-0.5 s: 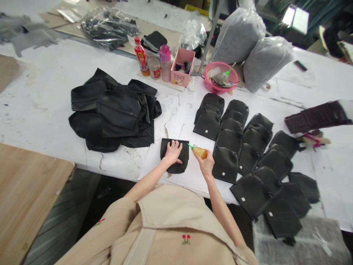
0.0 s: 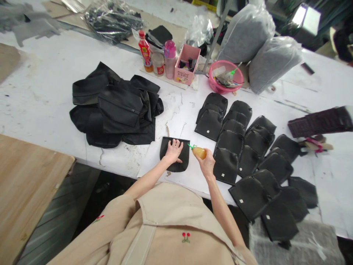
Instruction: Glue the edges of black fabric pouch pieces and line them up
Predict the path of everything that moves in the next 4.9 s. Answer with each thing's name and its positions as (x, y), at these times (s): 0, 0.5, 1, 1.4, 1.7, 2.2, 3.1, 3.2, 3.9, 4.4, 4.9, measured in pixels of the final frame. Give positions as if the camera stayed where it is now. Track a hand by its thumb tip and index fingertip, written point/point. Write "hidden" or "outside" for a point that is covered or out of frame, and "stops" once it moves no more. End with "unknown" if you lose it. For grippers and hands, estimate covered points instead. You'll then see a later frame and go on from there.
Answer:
glue bottle with green nozzle: (200, 153) (200, 152) (200, 152) (200, 158) (199, 162) (200, 169) (200, 175) (200, 175) (198, 182) stops
right hand: (196, 152)/(202, 149) (196, 152)/(202, 149) (196, 151)/(202, 149) (196, 158)/(202, 155) (196, 161)/(202, 158) (196, 168)/(202, 164) (196, 175)/(202, 171) (196, 175)/(202, 171) (195, 183)/(201, 177) stops

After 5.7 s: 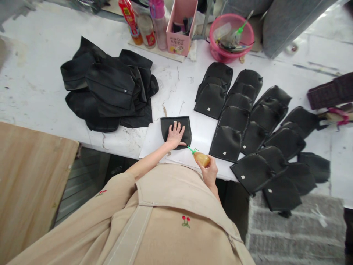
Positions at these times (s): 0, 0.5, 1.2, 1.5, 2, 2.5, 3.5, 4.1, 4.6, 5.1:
left hand: (186, 144)/(184, 126) (183, 145)/(183, 128) (186, 143)/(183, 128) (185, 144)/(183, 128) (182, 150)/(182, 132) (180, 150)/(182, 134) (182, 146)/(184, 133) stops
right hand: (198, 160)/(206, 156) (197, 160)/(204, 155) (198, 159)/(206, 155) (198, 159)/(206, 155) (197, 160)/(205, 156) (197, 160)/(204, 156) (197, 160)/(204, 156) (195, 161)/(203, 156) (193, 161)/(200, 156) (191, 161)/(199, 155)

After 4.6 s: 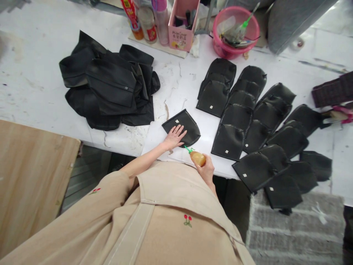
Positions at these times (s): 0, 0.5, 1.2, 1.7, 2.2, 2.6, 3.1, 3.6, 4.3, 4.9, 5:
glue bottle with green nozzle: (197, 158) (197, 158) (212, 159) (211, 158) (208, 156) (205, 156) (206, 157) (210, 159) (217, 164) stops
black fabric pouch piece: (182, 129) (182, 129) (183, 127) (186, 127) (186, 126) (186, 127) (187, 129) (189, 131) (187, 134) stops
left hand: (182, 143)/(186, 132) (183, 143)/(186, 131) (189, 140)/(188, 128) (191, 139)/(190, 126) (193, 142)/(190, 126) (194, 143)/(191, 127) (194, 143)/(191, 128) (194, 144)/(201, 137) (195, 146)/(201, 137) (200, 149)/(202, 138) (200, 149)/(202, 138)
right hand: (195, 159)/(203, 154) (194, 159)/(201, 154) (215, 160)/(214, 158) (209, 159)/(216, 158) (205, 157)/(213, 155) (202, 158)/(209, 154) (202, 158)/(210, 154) (206, 158)/(214, 157) (223, 164)/(219, 161) stops

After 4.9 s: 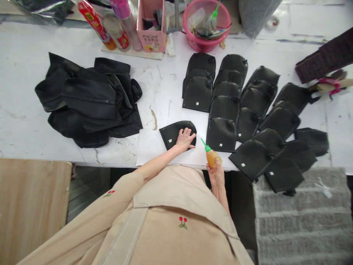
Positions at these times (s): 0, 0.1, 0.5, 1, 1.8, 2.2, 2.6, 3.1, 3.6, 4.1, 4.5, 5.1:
glue bottle with green nozzle: (212, 158) (213, 158) (210, 157) (207, 155) (206, 155) (207, 157) (208, 156) (205, 156) (203, 156) (203, 156) (202, 156) (200, 159)
black fabric pouch piece: (179, 136) (179, 136) (173, 139) (174, 139) (176, 138) (177, 139) (178, 136) (184, 134) (185, 133) (186, 133) (184, 133) (180, 135)
left hand: (194, 147)/(194, 136) (194, 147)/(194, 136) (186, 146)/(188, 135) (180, 144)/(181, 138) (163, 142)/(158, 139) (165, 143)/(161, 145) (165, 140)/(162, 143) (172, 136)/(171, 139) (172, 136)/(173, 139) (173, 137)/(174, 139) (171, 137)/(171, 139) (167, 137)/(167, 139)
right hand: (216, 158)/(214, 155) (216, 158)/(215, 155) (214, 156)/(212, 154) (208, 155)/(210, 154) (208, 156)/(209, 157) (208, 157)/(210, 158) (209, 156)/(211, 158) (202, 158)/(209, 154) (200, 157)/(207, 152) (199, 156)/(206, 152) (198, 156)/(206, 153) (196, 159)/(204, 154)

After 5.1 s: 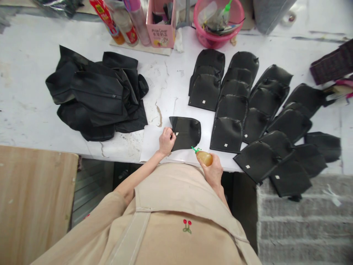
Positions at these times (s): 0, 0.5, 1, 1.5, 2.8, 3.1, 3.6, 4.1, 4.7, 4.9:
glue bottle with green nozzle: (205, 158) (203, 159) (197, 160) (192, 162) (184, 161) (187, 163) (224, 166) (229, 156) (223, 154) (225, 156)
black fabric pouch piece: (185, 132) (184, 134) (183, 135) (184, 134) (184, 135) (182, 135) (181, 133) stops
left hand: (172, 134)/(172, 137) (172, 136)/(167, 135) (172, 139)/(169, 139) (173, 139)/(169, 139) (173, 139)/(171, 137) (173, 140)/(172, 138) (170, 139)/(171, 132) (169, 146)/(164, 143) (169, 136)/(163, 127) (169, 137)/(164, 131)
right hand: (200, 158)/(208, 154) (199, 159)/(207, 155) (193, 161)/(202, 157) (188, 162)/(196, 158) (179, 163)/(189, 157) (189, 165)/(191, 162) (229, 169)/(221, 163) (237, 158)/(230, 153) (230, 154)/(225, 152) (231, 156)/(226, 154)

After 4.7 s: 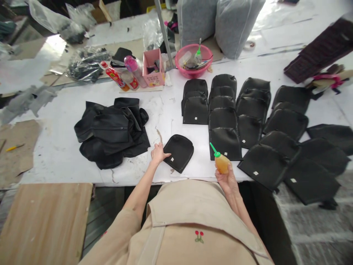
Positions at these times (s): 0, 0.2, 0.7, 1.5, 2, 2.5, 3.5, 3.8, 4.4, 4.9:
glue bottle with green nozzle: (222, 163) (225, 165) (253, 174) (287, 188) (279, 178) (263, 170) (198, 165) (199, 168) (197, 160) (198, 161)
black fabric pouch piece: (179, 152) (179, 152) (184, 152) (240, 154) (232, 160) stops
black fabric pouch piece: (139, 146) (139, 146) (139, 146) (139, 146) (139, 146) (139, 146) (137, 146) (135, 145) (149, 163) (168, 160)
left hand: (171, 154)/(164, 147) (171, 155)/(165, 150) (178, 156)/(177, 150) (229, 160)/(226, 152) (225, 168)/(222, 161) (214, 181)/(212, 175) (148, 141)/(143, 138) (140, 138)/(140, 138) (150, 145)/(152, 152) (167, 165)/(167, 162)
right hand: (228, 162)/(224, 161) (231, 164)/(226, 162) (262, 176)/(253, 172) (301, 193)/(285, 186) (290, 181)/(277, 177) (273, 172)/(263, 169) (201, 166)/(200, 163) (201, 167)/(200, 164) (200, 159)/(199, 157) (200, 160)/(201, 158)

